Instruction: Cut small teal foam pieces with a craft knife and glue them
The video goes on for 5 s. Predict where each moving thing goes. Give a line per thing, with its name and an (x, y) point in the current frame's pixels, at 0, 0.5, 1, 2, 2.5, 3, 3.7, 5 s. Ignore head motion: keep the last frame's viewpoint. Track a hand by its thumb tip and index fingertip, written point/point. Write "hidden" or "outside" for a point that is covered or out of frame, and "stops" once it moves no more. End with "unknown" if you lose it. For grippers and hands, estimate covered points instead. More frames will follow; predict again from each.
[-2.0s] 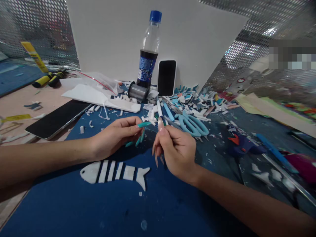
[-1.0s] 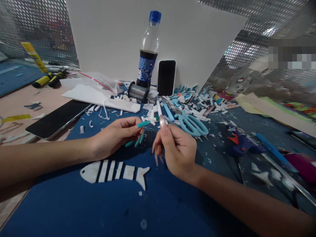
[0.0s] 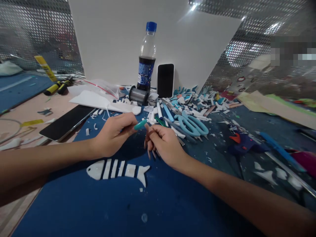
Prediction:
thin clear fishing line: (146, 124) (147, 121) (143, 123) (154, 117) (156, 118) (146, 123) stops
left hand: (138, 125)/(132, 133) (133, 126)/(130, 135) (136, 125)/(128, 134) (123, 133)/(120, 137) (138, 124)/(132, 135) stops
right hand: (146, 128)/(149, 143) (150, 122)/(141, 138) (146, 127)/(147, 145) (154, 117)/(154, 128) (158, 119)/(154, 133) (152, 131)/(146, 142) (149, 131)/(146, 143) (151, 129)/(148, 144)

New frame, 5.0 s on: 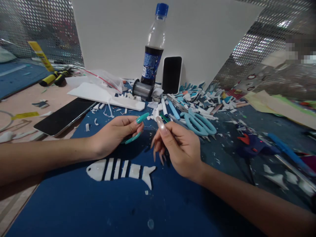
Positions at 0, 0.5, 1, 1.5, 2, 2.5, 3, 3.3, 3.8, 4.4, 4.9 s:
thin clear fishing line: (155, 119) (155, 120) (155, 120) (155, 120) (155, 120) (155, 119) (155, 119) (156, 119) (154, 122) (149, 125) (148, 130)
left hand: (144, 120)/(136, 134) (144, 123)/(138, 135) (144, 123)/(137, 136) (145, 123)/(137, 135) (145, 123)/(137, 137) (145, 123)/(137, 136) (145, 123)/(138, 136) (145, 123)/(138, 136) (146, 124)/(140, 136) (141, 121)/(132, 130) (137, 126)/(132, 135)
right hand: (161, 127)/(156, 144) (162, 128)/(156, 144) (161, 128)/(155, 143) (161, 129)/(155, 144) (161, 128)/(156, 144) (161, 127)/(156, 143) (161, 129)/(155, 144) (160, 129)/(156, 144) (158, 130)/(157, 147) (149, 130)/(153, 146) (147, 132)/(151, 146)

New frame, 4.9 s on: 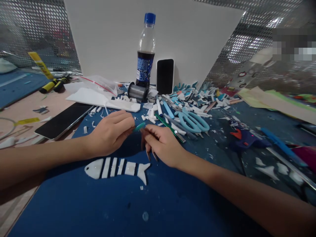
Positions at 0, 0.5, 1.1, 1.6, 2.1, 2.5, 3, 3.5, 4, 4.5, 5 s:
thin clear fishing line: (142, 129) (138, 127) (138, 121) (144, 118) (134, 129) (152, 114) (151, 114) (152, 115) (150, 116) stops
left hand: (131, 125)/(127, 134) (128, 121)/(124, 134) (123, 116)/(120, 126) (127, 119)/(123, 127) (130, 122)/(127, 131) (113, 101)/(117, 115) (122, 104)/(117, 113) (119, 113)/(116, 115) (129, 119)/(122, 119) (131, 119)/(127, 120) (130, 124)/(131, 125)
right hand: (141, 131)/(145, 144) (142, 133)/(147, 146) (144, 126)/(147, 144) (154, 118)/(149, 123) (139, 133)/(143, 144) (154, 119)/(150, 131) (152, 117)/(150, 129) (153, 114)/(152, 129) (151, 117)/(151, 132) stops

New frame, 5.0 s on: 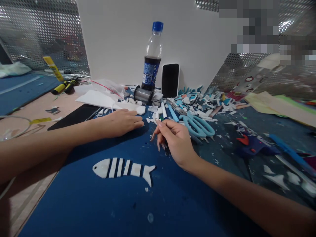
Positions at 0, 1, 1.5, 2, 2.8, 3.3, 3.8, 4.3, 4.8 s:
thin clear fishing line: (156, 120) (152, 125) (153, 125) (152, 126) (152, 126) (149, 127) (147, 126) (147, 125) (145, 123)
left hand: (135, 127)/(136, 128) (148, 126)/(142, 135) (147, 126)/(142, 135) (147, 126)/(141, 135) (148, 126)/(141, 135) (146, 128)/(144, 134) (133, 122)/(130, 130) (130, 116)/(127, 124) (132, 120)/(130, 127)
right hand: (156, 120)/(157, 136) (155, 132)/(155, 147) (156, 132)/(157, 149) (155, 132)/(155, 147) (154, 132)/(156, 150) (151, 132)/(153, 147) (150, 132)/(154, 145) (150, 129)/(153, 145) (149, 130)/(155, 149)

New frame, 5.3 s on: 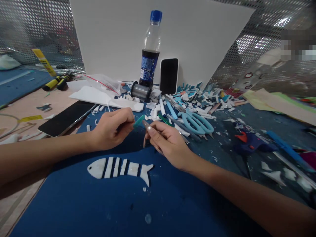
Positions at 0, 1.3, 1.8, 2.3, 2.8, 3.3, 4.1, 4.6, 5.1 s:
thin clear fishing line: (143, 122) (150, 118) (152, 115) (158, 109) (154, 116) (149, 116) (144, 126) stops
left hand: (131, 121)/(126, 129) (129, 122)/(124, 124) (127, 125)/(125, 127) (129, 121)/(126, 122) (140, 119)/(136, 128) (137, 118)/(133, 127) (141, 121)/(136, 133) stops
right hand: (147, 125)/(147, 141) (151, 119)/(153, 134) (154, 117)/(156, 130) (162, 109)/(159, 119) (157, 116)/(157, 127) (155, 118)/(154, 130) (150, 132)/(150, 146) stops

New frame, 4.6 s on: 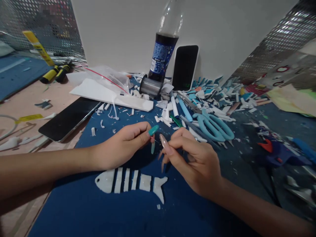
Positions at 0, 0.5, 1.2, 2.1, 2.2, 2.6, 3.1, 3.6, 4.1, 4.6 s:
thin clear fishing line: (158, 136) (158, 136) (157, 136) (162, 130) (164, 130) (163, 131) (173, 124) (172, 125) (175, 132) (163, 139)
left hand: (154, 131)/(148, 143) (154, 131)/(148, 144) (156, 133)/(151, 145) (143, 131)/(139, 143) (143, 130)/(139, 143) (146, 137)/(142, 146) (139, 115)/(134, 116) (136, 121)/(135, 123) (154, 127)/(146, 140) (153, 131)/(146, 141)
right hand: (165, 145)/(166, 161) (165, 145)/(167, 162) (163, 144)/(164, 160) (176, 131)/(160, 144) (180, 133)/(162, 147) (170, 137)/(171, 154) (176, 127)/(174, 144) (176, 128)/(173, 146) (184, 138)/(177, 153) (176, 143)/(171, 157)

